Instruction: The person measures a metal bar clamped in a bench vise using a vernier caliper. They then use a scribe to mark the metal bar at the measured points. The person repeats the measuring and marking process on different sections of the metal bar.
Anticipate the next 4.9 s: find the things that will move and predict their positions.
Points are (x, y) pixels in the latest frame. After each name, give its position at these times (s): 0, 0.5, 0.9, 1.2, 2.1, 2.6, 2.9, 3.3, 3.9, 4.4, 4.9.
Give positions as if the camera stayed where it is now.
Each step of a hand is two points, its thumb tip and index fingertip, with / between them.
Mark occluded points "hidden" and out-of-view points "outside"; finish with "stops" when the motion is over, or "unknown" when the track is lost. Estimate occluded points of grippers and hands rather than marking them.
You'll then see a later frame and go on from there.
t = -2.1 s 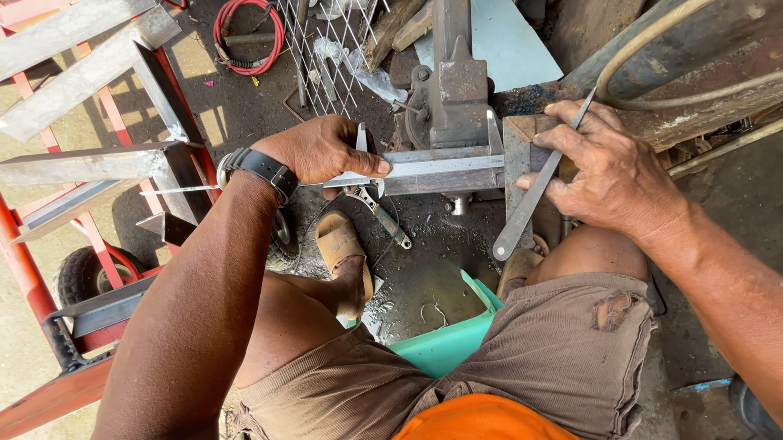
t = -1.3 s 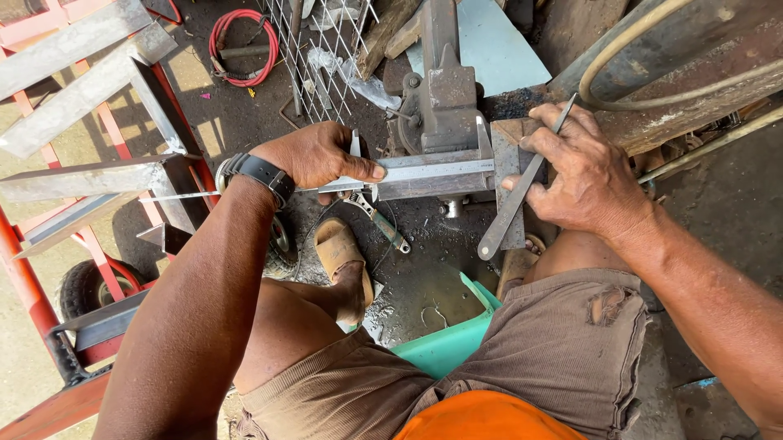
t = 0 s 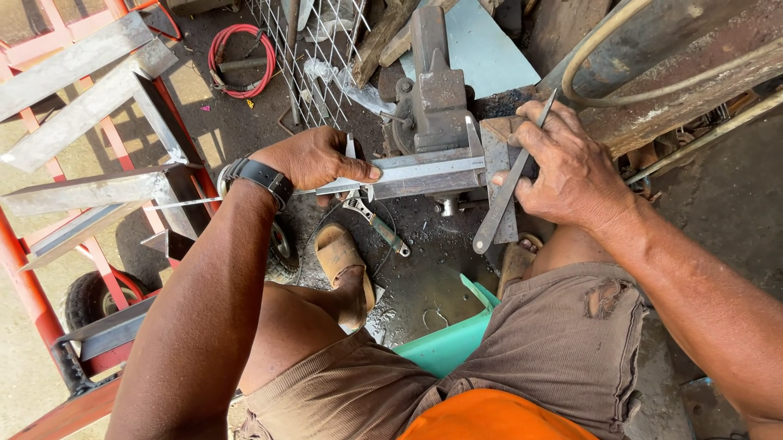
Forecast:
steel vernier caliper: (357, 178) (175, 164) (41, 204) (83, 217) (105, 236) (121, 243) stops
pointed steel divider (scribe): (513, 177) (519, 172) (524, 169) (533, 166) (548, 179) (524, 172) (516, 172) (518, 166) (489, 151) (394, 240) (382, 237)
metal try square: (497, 164) (500, 159) (505, 157) (512, 152) (529, 144) (503, 153) (498, 158) (499, 154) (499, 163) stops
left hand: (381, 178)/(334, 177) (217, 126)/(188, 139) (58, 212)/(62, 203) (114, 251)/(98, 218) (128, 234)/(136, 248) (37, 241)/(32, 253) (261, 143)/(269, 140) (518, 230)/(491, 199) (487, 219)/(474, 200) (385, 272)/(406, 230) (380, 254)/(381, 222)
right hand: (498, 181)/(522, 144) (503, 177)/(520, 134) (509, 178)/(523, 134) (516, 172)/(530, 133) (533, 169)/(548, 131) (508, 178)/(518, 134) (500, 183)/(522, 142) (507, 176)/(519, 142) (501, 182)/(526, 77) (502, 180)/(497, 117) (501, 178)/(498, 118)

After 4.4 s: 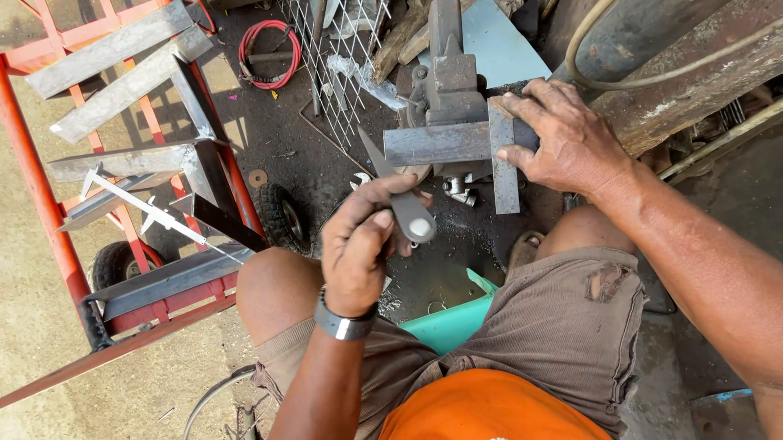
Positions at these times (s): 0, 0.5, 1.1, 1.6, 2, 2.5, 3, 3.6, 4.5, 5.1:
pointed steel divider (scribe): (396, 189) (385, 184) (413, 160) (431, 161) (438, 168) (450, 173) (447, 178) (459, 181) (445, 171) (451, 175)
left hand: (386, 217)/(408, 183) (382, 197)/(386, 172) (409, 162)/(414, 152) (425, 163)/(431, 154) (463, 144)/(470, 139) (467, 145)/(475, 140) (464, 149)/(469, 143) (476, 151)/(478, 148) (465, 142)/(472, 138) (471, 146)/(476, 141)

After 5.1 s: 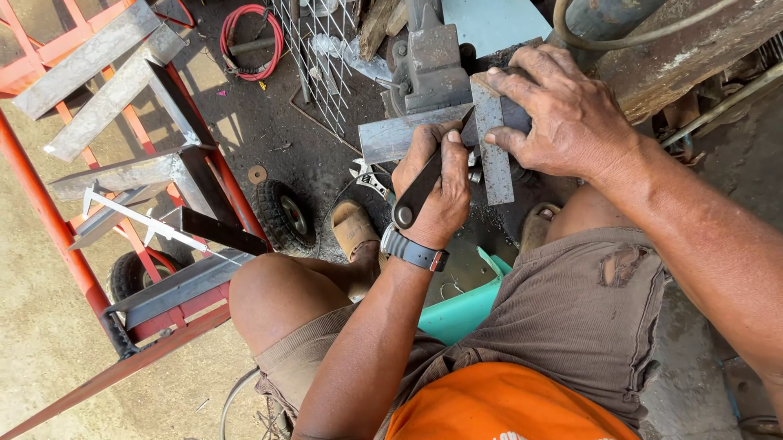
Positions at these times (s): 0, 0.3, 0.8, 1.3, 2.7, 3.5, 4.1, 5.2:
pointed steel divider (scribe): (432, 171) (436, 169) (427, 252) (425, 167) (434, 172) (400, 269) (381, 233) (481, 247)
metal try square: (491, 123) (491, 123) (490, 124) (492, 123) (489, 124) (490, 120) (518, 106) (520, 216)
left hand: (451, 137)/(458, 129) (452, 136)/(460, 130) (448, 211)/(457, 206) (446, 133)/(453, 127) (450, 136)/(456, 131) (422, 234)/(431, 226) (404, 205)/(421, 213) (514, 236)/(507, 244)
right hand: (490, 142)/(487, 72) (490, 141)/(487, 72) (492, 143)/(490, 74) (491, 142)/(488, 71) (490, 140)/(485, 74) (495, 132)/(492, 71) (557, 101)/(554, 74) (543, 198)/(535, 181)

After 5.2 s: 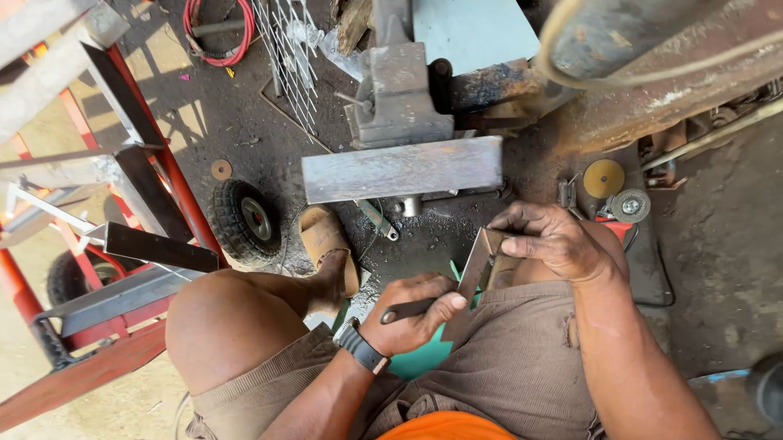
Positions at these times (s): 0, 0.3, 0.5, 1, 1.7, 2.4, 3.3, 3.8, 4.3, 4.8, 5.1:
pointed steel divider (scribe): (428, 304) (420, 304) (416, 300) (405, 294) (378, 301) (341, 287) (345, 286) (342, 285) (338, 284) stops
metal try square: (478, 263) (468, 271) (468, 271) (454, 268) (487, 233) (472, 168) (456, 168) stops
left hand: (462, 298)/(458, 301) (448, 293)/(431, 303) (440, 287)/(430, 298) (432, 276)/(417, 293) (401, 285)/(414, 303) (375, 274)/(387, 267) (379, 275)/(390, 267) (374, 273)/(386, 265) (371, 272)/(381, 263) (366, 269)/(376, 258) (366, 266)/(376, 256)
right hand: (504, 246)/(497, 226) (492, 257)/(479, 243) (490, 258)/(480, 240) (481, 242)/(473, 222) (509, 213)/(517, 169) (504, 145)/(497, 98) (462, 165)/(475, 103) stops

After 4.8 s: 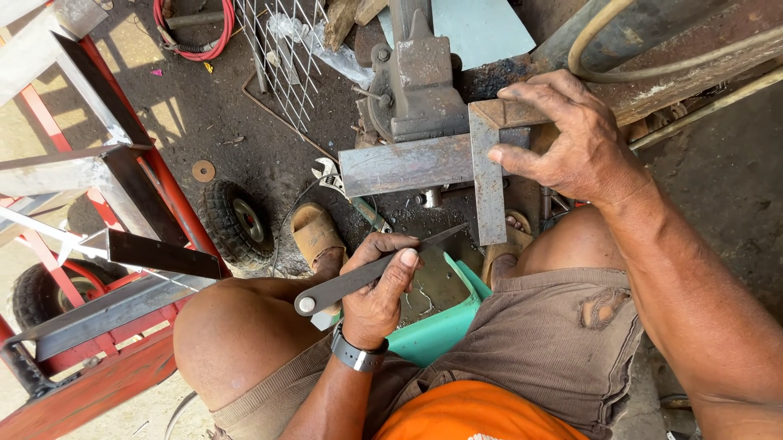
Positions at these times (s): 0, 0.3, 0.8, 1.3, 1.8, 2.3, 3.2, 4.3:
pointed steel divider (scribe): (377, 270) (375, 268) (384, 265) (432, 259) (377, 239) (414, 203) (313, 275) (482, 332)
metal try square: (486, 154) (486, 155) (484, 154) (485, 155) (484, 155) (483, 155) (512, 157) (441, 280)
left hand: (410, 254)/(414, 244) (408, 252)/(413, 242) (428, 251)/(435, 229) (468, 253)/(472, 208) (418, 204)/(425, 198) (450, 171)/(455, 169) (331, 268)/(348, 231) (436, 431)/(414, 396)
right hand: (494, 152)/(504, 91) (495, 154)/(505, 93) (494, 153)/(504, 91) (496, 153)/(504, 93) (493, 154)/(500, 92) (494, 156)/(501, 91) (549, 153)/(553, 109) (496, 306)/(500, 300)

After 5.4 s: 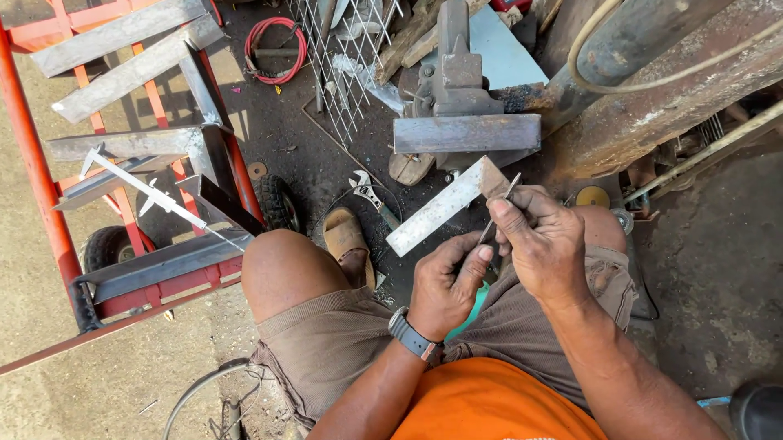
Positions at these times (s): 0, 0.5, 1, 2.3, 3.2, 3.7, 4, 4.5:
pointed steel divider (scribe): (491, 229) (481, 231) (482, 220) (470, 210) (482, 233) (482, 246) (452, 245) (382, 156)
metal try square: (460, 194) (456, 194) (452, 192) (442, 167) (449, 192) (479, 178) (489, 168) (406, 93)
left hand: (489, 245)/(488, 241) (483, 247)/(478, 241) (475, 241)/(475, 233) (474, 216)/(473, 212) (484, 227)/(485, 223) (475, 218)/(469, 214) (435, 207)/(428, 203) (396, 201)/(392, 192)
right hand: (496, 201)/(497, 210) (490, 204)/(491, 208) (488, 195)/(493, 208) (470, 182)/(477, 190) (481, 205)/(492, 208) (506, 204)/(511, 213) (516, 194)/(523, 205) (446, 106)/(448, 108)

